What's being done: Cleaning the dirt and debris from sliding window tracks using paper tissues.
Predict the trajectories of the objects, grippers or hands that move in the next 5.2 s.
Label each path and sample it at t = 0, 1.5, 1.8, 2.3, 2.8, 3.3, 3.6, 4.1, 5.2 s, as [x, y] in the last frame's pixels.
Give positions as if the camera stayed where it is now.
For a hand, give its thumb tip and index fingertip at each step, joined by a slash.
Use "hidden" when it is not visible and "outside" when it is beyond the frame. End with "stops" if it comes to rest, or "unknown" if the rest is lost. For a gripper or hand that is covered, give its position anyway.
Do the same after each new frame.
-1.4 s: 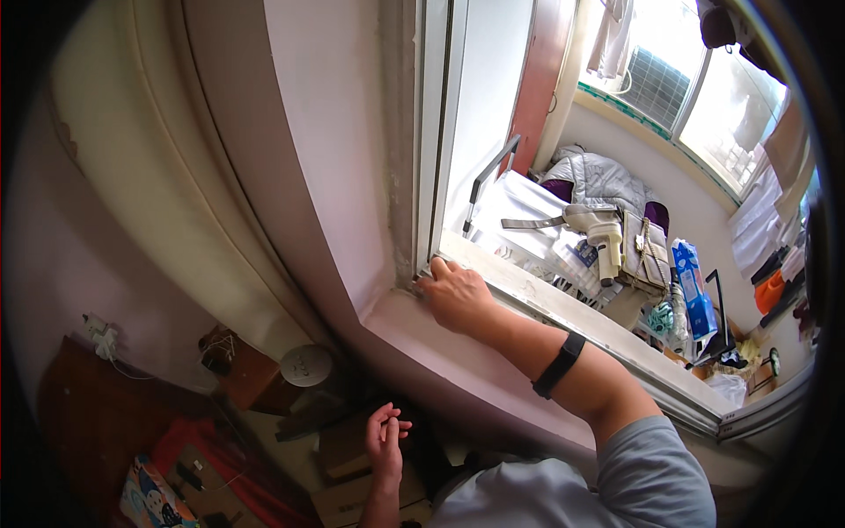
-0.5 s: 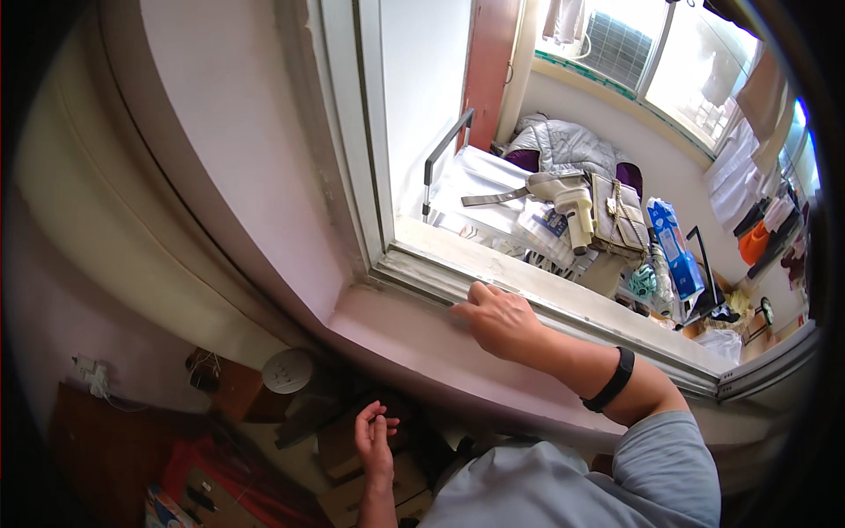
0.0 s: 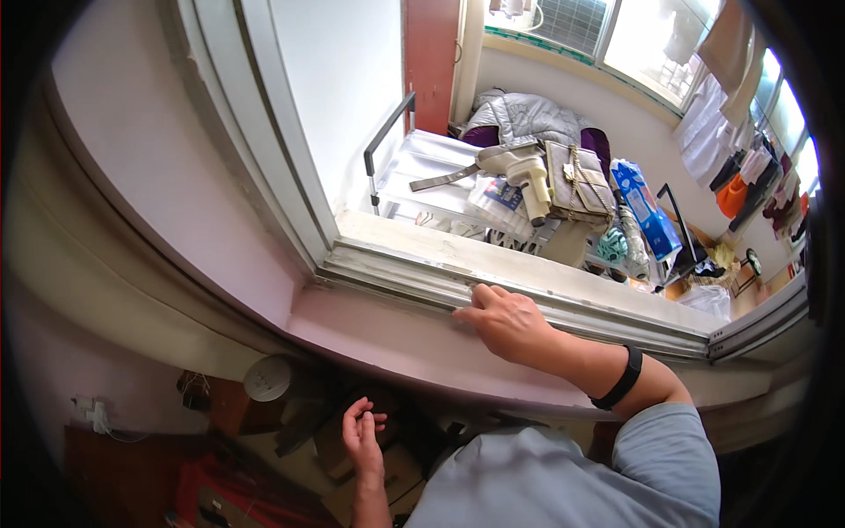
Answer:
small dirty tissue wad: hidden hidden hidden hidden hidden [623, 344] [634, 349] [685, 356] outside
left hand: [368, 415]/[365, 400] [429, 417]/[427, 403] [449, 419]/[446, 405] [460, 422]/[455, 409] [461, 428]/[454, 413] [464, 425]/[457, 409] [470, 424]/[464, 408] [562, 421]/[563, 402] [702, 481]/[699, 482]
right hand: [485, 325]/[461, 314] [586, 350]/[575, 343] [607, 355]/[598, 349] [618, 356]/[616, 349] [617, 354]/[619, 353] [635, 348]/[632, 343] [642, 350]/[639, 346] [691, 361]/[687, 357] outside

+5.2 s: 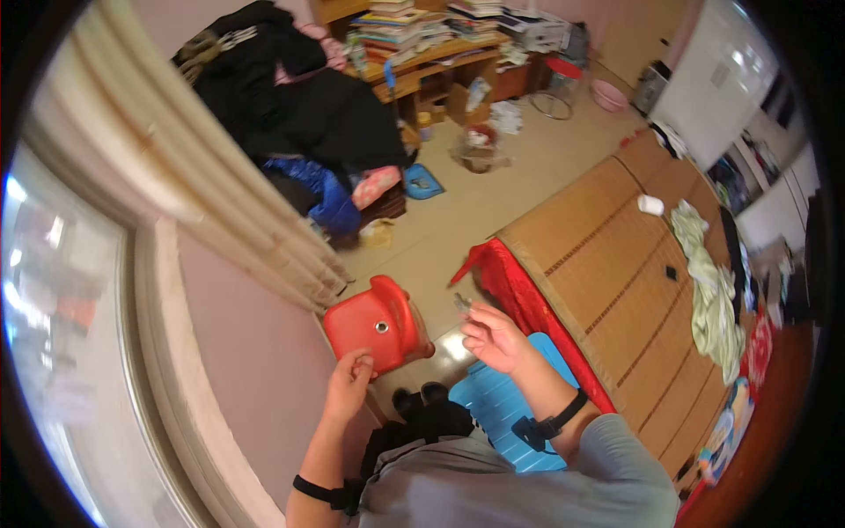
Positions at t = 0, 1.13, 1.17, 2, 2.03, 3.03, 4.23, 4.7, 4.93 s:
small dirty tissue wad: [462, 304] [503, 172] [504, 170] [498, 106] [498, 104] hidden hidden hidden hidden
left hand: [368, 362]/[370, 354] [388, 280]/[389, 278] [389, 278]/[389, 277] [380, 174]/[380, 174] [380, 170]/[380, 171] [428, 110]/[425, 116] [505, 97]/[504, 102] [522, 92]/[520, 94] [537, 93]/[531, 97]
right hand: [475, 312]/[472, 309] [509, 177]/[506, 177] [511, 175]/[509, 174] [502, 110]/[501, 110] [501, 108]/[500, 108] [495, 114]/[494, 117] [571, 73]/[564, 73] [625, 135]/[629, 151] [650, 180]/[654, 200]

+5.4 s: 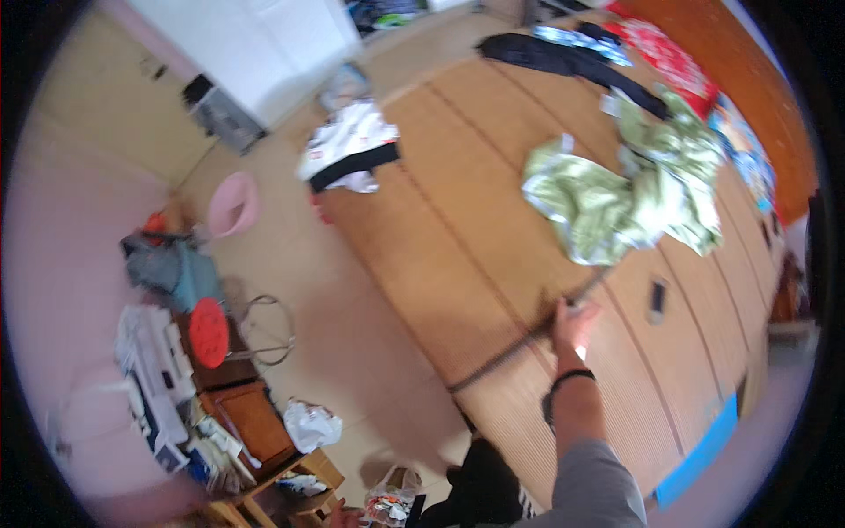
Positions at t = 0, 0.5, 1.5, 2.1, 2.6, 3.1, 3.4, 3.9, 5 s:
white toilet paper roll: [578, 346] [493, 347] [167, 275] [189, 277] [212, 273] [206, 256] [202, 250] [186, 234] [119, 206]
left hand: [358, 519]/[347, 505] [355, 468]/[345, 448] [154, 274]/[163, 273] [175, 278]/[187, 282] [199, 271]/[211, 277] [195, 250]/[206, 259] [191, 244]/[200, 253] [175, 230]/[184, 234] [106, 210]/[117, 205]
right hand: [554, 300]/[586, 297] [494, 313]/[525, 285] [145, 221]/[156, 229] [196, 201]/[202, 201] [254, 211]/[257, 210] [246, 210]/[250, 208] [222, 203]/[226, 201] [218, 211]/[220, 209] [101, 178]/[102, 180]

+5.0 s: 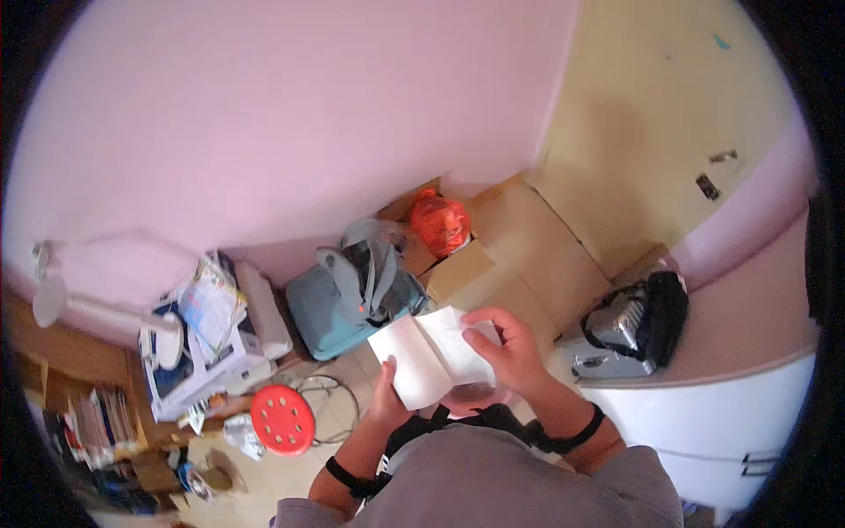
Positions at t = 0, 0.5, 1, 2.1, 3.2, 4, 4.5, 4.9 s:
white toilet paper roll: [411, 362] [425, 454] [389, 470] [393, 478] outside [216, 411] [198, 327] [190, 333]
length of white tissue paper: hidden [504, 379] [519, 395] [568, 389] [401, 524] [472, 433] [376, 383] [297, 312]
left hand: [386, 357]/[417, 344] [393, 454]/[419, 428] [362, 470]/[388, 449] [364, 473]/[379, 446] outside/[303, 494] [204, 403]/[187, 391] [212, 330]/[183, 322] [202, 318]/[179, 304]
right hand: [471, 335]/[470, 321] [560, 329]/[545, 297] [663, 242]/[642, 172] [729, 214]/[726, 198] outside/[419, 520] [461, 409]/[455, 395] [410, 323]/[424, 318] [298, 238]/[300, 203]

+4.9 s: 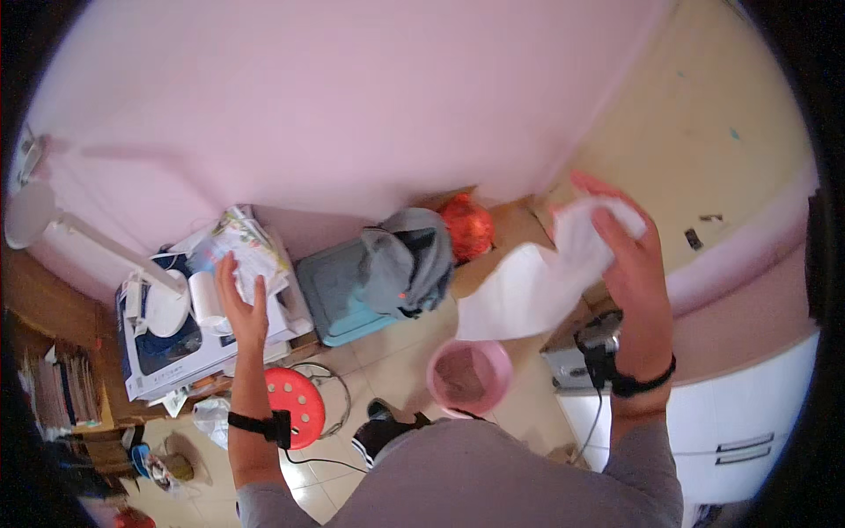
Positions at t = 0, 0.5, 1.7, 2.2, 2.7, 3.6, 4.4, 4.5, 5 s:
length of white tissue paper: [541, 277] [674, 306] [700, 399] [632, 332] [629, 271] [577, 300] [559, 346] [564, 366] [522, 359]
left hand: [264, 279]/[236, 255] [491, 362]/[477, 293] [601, 379]/[605, 364] [637, 280]/[638, 269] [652, 247]/[653, 231] [519, 305]/[517, 292] [544, 342]/[545, 326] [542, 358]/[548, 338] [507, 364]/[498, 361]
right hand: [594, 217]/[578, 190] [771, 177]/[724, 106] unknown

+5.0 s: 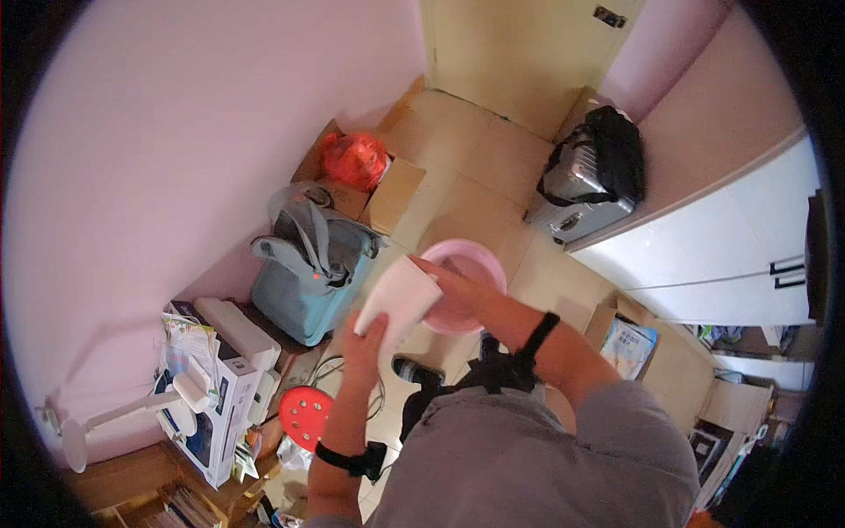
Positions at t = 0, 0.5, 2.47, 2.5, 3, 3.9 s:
length of white tissue paper: [400, 300] [428, 321] [442, 250] [433, 260] outside outside
left hand: [383, 317]/[382, 313] [409, 356]/[408, 354] [401, 458]/[400, 446] [400, 464]/[399, 451] outside outside
right hand: [426, 255]/[391, 273] [432, 332]/[434, 319] [443, 246]/[443, 238] [434, 261]/[433, 252] outside outside

